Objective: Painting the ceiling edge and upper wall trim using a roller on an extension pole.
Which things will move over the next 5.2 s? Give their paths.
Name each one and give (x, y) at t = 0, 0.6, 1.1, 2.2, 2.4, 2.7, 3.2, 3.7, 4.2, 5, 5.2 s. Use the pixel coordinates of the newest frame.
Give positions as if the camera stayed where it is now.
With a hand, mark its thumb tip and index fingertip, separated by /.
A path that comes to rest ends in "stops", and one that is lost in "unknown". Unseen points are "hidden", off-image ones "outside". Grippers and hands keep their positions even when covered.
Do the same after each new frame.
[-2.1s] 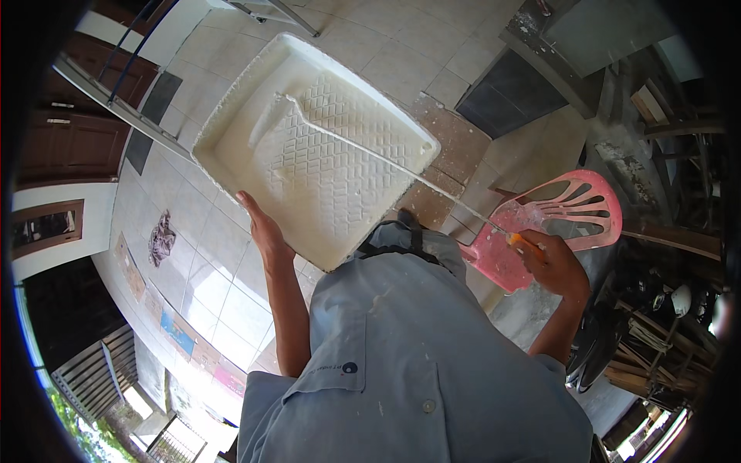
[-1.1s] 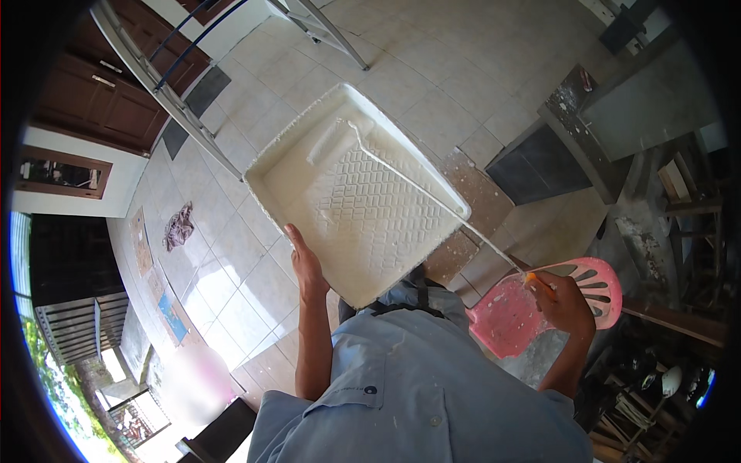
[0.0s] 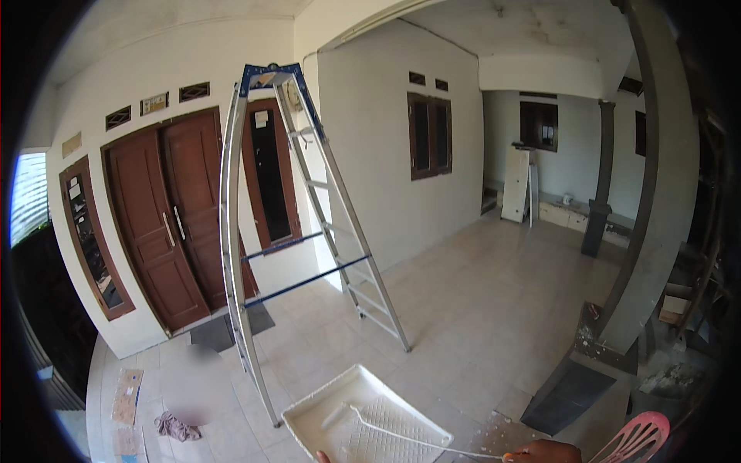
white paint tray: (365, 431) (325, 370) hidden hidden hidden hidden hidden hidden hidden hidden (287, 350)
left hand: (321, 452)/(333, 459) (329, 437)/(301, 434) (286, 400)/(295, 411) (261, 382)/(275, 402) (272, 389)/(282, 405) (297, 390)/(273, 384) (288, 385)/(264, 377) (290, 374)/(266, 365) (291, 368)/(268, 360) unknown
right hand: (509, 461)/(511, 461) (460, 426)/(461, 428) (421, 387)/(428, 396) (394, 391)/(403, 402) (384, 391)/(394, 402) (388, 391)/(398, 401) (381, 397)/(392, 408) (383, 405)/(392, 415) (388, 413)/(395, 422) (389, 429)/(400, 438) (383, 435)/(393, 446)

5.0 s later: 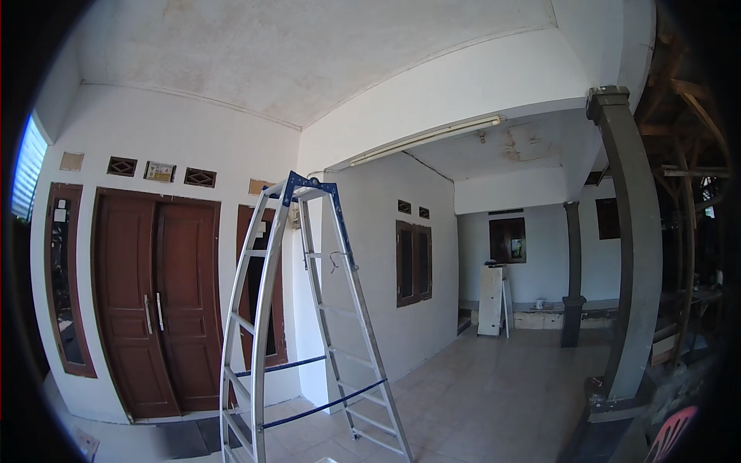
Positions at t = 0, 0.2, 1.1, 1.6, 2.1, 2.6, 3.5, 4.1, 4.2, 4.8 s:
white paint tray: hidden outside outside outside outside (319, 459) outside stops

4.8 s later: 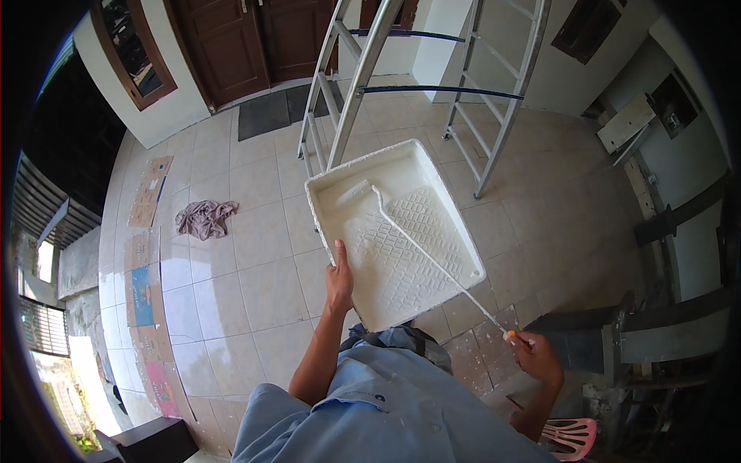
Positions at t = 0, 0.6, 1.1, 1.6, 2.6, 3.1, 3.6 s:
white paint tray: (394, 233) (386, 236) (358, 221) (318, 180) (211, 153) (213, 126) (248, 67)
paint roller with orange handle: (438, 265) (430, 269) (408, 248) (365, 185) (221, 148) (232, 153) (225, 65)
left hand: (339, 241)/(356, 258) (333, 243)/(349, 261) (305, 235)/(326, 247) (266, 194)/(287, 206) (168, 162)/(181, 172) (174, 137)/(187, 144) (236, 47)/(250, 51)
right hand: (512, 338)/(514, 350) (507, 341)/(507, 349) (489, 314)/(491, 324) (452, 231)/(457, 242) (253, 176)/(266, 180) (285, 91)/(304, 78) unknown

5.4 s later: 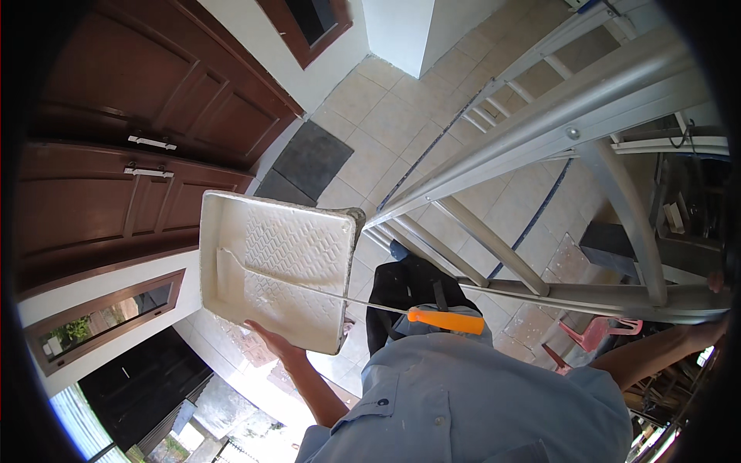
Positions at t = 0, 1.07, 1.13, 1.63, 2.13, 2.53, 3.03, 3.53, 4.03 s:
white paint tray: (278, 271) (254, 263) (253, 266) (206, 311) hidden hidden hidden hidden hidden
paint roller with orange handle: (342, 297) (341, 301) (344, 304) (344, 361) hidden hidden hidden hidden outside
left hand: (246, 325)/(253, 307) (216, 340)/(225, 317) (214, 345)/(225, 321) (169, 421)/(186, 369) unknown

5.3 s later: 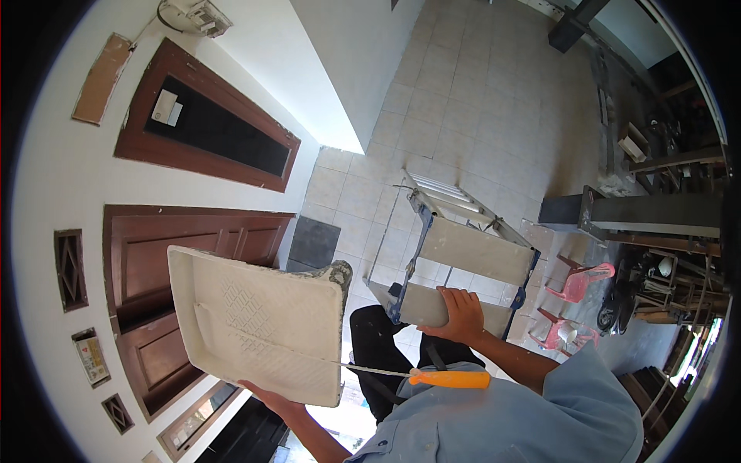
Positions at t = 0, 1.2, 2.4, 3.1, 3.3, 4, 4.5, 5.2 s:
white paint tray: (261, 324) (246, 271) (240, 282) (233, 305) (231, 301) (271, 208) (413, 145) (468, 134)
paint roller with orange handle: (339, 363) (263, 325) (315, 375) (319, 387) (312, 378) (361, 309) (506, 256) (611, 265)
left hand: (240, 383)/(245, 357) (180, 350)/(221, 323) (188, 337)/(212, 317) (186, 375)/(211, 345) (182, 373)/(208, 343) (174, 295)/(218, 264) (273, 186)/(321, 194) (344, 143)/(372, 167)
right hand: (423, 329)/(442, 290) (418, 329)/(438, 293) (416, 327)/(432, 289) (414, 324)/(426, 283) (416, 321)/(421, 280) (516, 300)/(508, 271) (575, 416)/(574, 389) (634, 408)/(627, 394)

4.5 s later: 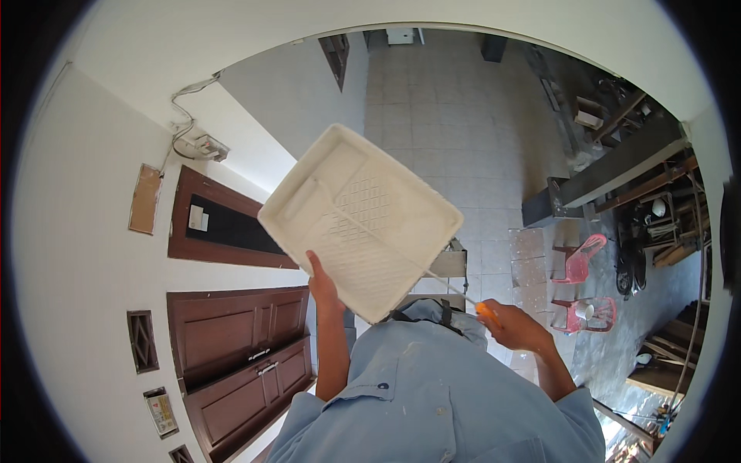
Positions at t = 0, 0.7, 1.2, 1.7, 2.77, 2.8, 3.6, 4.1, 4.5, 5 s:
white paint tray: (359, 222) (381, 209) (374, 205) (382, 202) (393, 207) (394, 208) (386, 210) (386, 211) (384, 212) (390, 215)
paint roller with orange handle: (399, 255) (450, 241) (448, 233) (446, 233) (458, 221) (455, 221) (451, 216) (444, 224) (441, 227) (439, 234)
left hand: (308, 253)/(327, 254) (330, 231)/(346, 236) (321, 235)/(337, 260) (326, 229)/(339, 246) (339, 223)/(355, 232) (339, 224)/(355, 232) (332, 229)/(349, 237) (334, 230)/(350, 237) (335, 229)/(347, 238) (342, 229)/(353, 237)
right hand: (478, 322)/(481, 312) (528, 311)/(529, 308) (524, 295)/(522, 295) (521, 294)/(519, 297) (538, 298)/(540, 297) (537, 299)/(539, 298) (534, 290)/(537, 289) (532, 292)/(535, 290) (526, 292)/(529, 293) (512, 302)/(515, 305)

